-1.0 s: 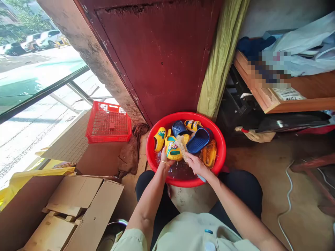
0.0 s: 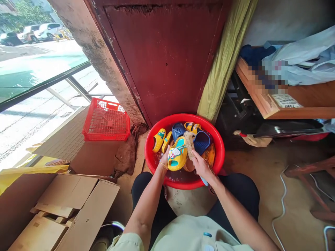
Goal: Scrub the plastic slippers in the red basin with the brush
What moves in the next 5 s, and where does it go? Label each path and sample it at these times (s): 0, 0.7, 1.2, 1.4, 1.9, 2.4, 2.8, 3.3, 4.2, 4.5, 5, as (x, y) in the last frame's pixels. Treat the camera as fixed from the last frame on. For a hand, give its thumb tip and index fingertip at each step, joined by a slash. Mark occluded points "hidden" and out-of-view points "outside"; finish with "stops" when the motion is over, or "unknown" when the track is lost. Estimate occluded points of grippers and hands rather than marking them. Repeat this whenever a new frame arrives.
scrub brush with blue handle: (194, 155) (202, 135) (195, 144) (194, 145) (188, 151) (190, 149) (192, 142) (210, 160) (210, 174) (195, 171) (190, 165)
yellow slipper with teal insole: (177, 153) (184, 142) (179, 149) (179, 150) (178, 152) (179, 152) (181, 152) (166, 140) (166, 144) stops
navy blue slide slipper: (202, 142) (202, 142) (202, 142) (202, 142) (202, 142) (202, 142) (202, 142) (202, 142) (197, 152) (181, 144) (178, 148)
left hand: (171, 146)/(179, 148) (170, 147)/(169, 148) (177, 147)/(176, 150) (179, 148)/(176, 149) (179, 148)/(178, 152) unknown
right hand: (193, 159)/(190, 152) (194, 142)/(199, 131) (194, 148)/(193, 142) (194, 150)/(192, 145) (187, 156)/(186, 149) (191, 157)/(188, 150) (193, 149)/(190, 143) (209, 163)/(210, 156) (210, 177)/(206, 166) (195, 176)/(190, 166) (186, 159)/(181, 160)

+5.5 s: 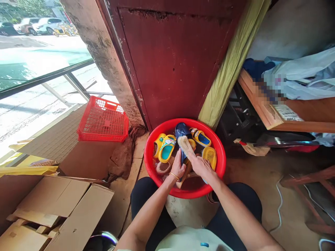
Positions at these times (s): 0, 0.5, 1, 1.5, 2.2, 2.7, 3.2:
scrub brush with blue handle: (191, 154) (194, 161) (189, 155) (194, 174) (216, 160) (213, 156) (215, 155)
navy blue slide slipper: (183, 153) (179, 155) (181, 155) (177, 150) (176, 143) (179, 143) (179, 149)
yellow slipper with blue insole: (209, 158) (209, 158) (209, 158) (209, 158) (209, 158) (203, 163) (201, 164)
left hand: (184, 166)/(180, 148) (177, 167)/(176, 158) (176, 164)/(177, 161) (175, 153)/(174, 152) (174, 150)/(169, 143) (175, 155)/(175, 141) (173, 159)/(178, 148)
right hand: (193, 160)/(190, 152) (193, 163)/(191, 158) (192, 162)/(188, 154) (194, 177)/(189, 169) (210, 167)/(219, 155) (207, 160)/(216, 152) (207, 157)/(211, 155)

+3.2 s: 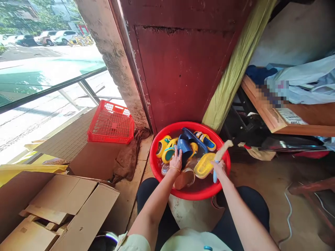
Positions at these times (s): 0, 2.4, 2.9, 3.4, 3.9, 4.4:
scrub brush with blue handle: (219, 157) hidden (194, 164) (199, 167) (201, 152) (199, 158)
navy blue slide slipper: (184, 150) hidden hidden (192, 156) stops
yellow slipper with blue insole: (205, 165) (188, 151) (183, 151) (183, 150) (183, 149) (181, 147)
left hand: (178, 160)/(182, 150) (184, 148)/(185, 146) (177, 146)/(180, 146) (181, 146)/(182, 147) (181, 147)/(182, 145) (172, 142)/(179, 144)

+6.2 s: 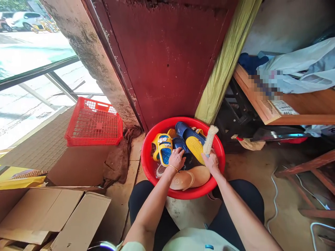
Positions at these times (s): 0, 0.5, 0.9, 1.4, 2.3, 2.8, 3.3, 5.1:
scrub brush with blue handle: (208, 145) (191, 145) (189, 146) (191, 162) (189, 164) (189, 166) (194, 161) (190, 146)
yellow clog slipper: (196, 149) (177, 150) (176, 152) (173, 151) (170, 150) (169, 148) (177, 145) hidden
left hand: (186, 158)/(186, 152) (177, 146)/(178, 145) (173, 145)/(172, 142) unknown
right hand: (203, 153)/(204, 150) (185, 156)/(185, 149) (197, 157)/(191, 148) (197, 168)/(191, 160) (198, 170)/(187, 163) (197, 171)/(188, 164) (200, 168)/(195, 159) (193, 159)/(189, 149)

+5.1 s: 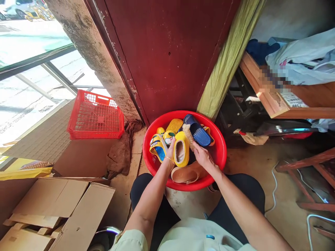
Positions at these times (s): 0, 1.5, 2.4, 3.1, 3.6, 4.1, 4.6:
scrub brush with blue handle: (191, 140) (193, 160) (205, 158) (190, 151) (192, 142) (201, 154) (207, 167)
tan plastic sandal: (188, 174) (188, 174) (192, 173) (188, 145) (185, 146) (187, 150) (194, 161)
right hand: (194, 153)/(190, 143) (199, 166)/(196, 156) (204, 166)/(204, 157) (192, 161)/(188, 151) (193, 153)/(189, 143) (200, 156)/(198, 148) (205, 167)/(204, 158)

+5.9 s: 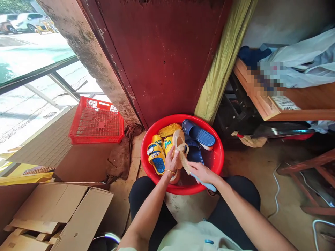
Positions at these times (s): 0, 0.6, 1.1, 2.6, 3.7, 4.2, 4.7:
scrub brush with blue handle: (193, 171) (203, 177) (200, 146) (204, 153) (200, 142) (193, 147) (192, 152)
navy blue slide slipper: (194, 153) (194, 153) (194, 153) (194, 153) (182, 144) (193, 150) (198, 152)
tan plastic sandal: (178, 149) (178, 147) (181, 150) (164, 142) stops
left hand: (180, 153)/(176, 147) (170, 147)/(172, 146) (178, 156)/(180, 152) (179, 146)/(179, 144) (175, 153)/(173, 140) (177, 157)/(175, 145) (177, 158)/(176, 145)
right hand: (189, 167)/(184, 164) (201, 181)/(196, 171) (200, 154)/(199, 144) (202, 159)/(202, 156) (201, 151)/(198, 142) (199, 157)/(196, 147) (202, 159)/(197, 149)

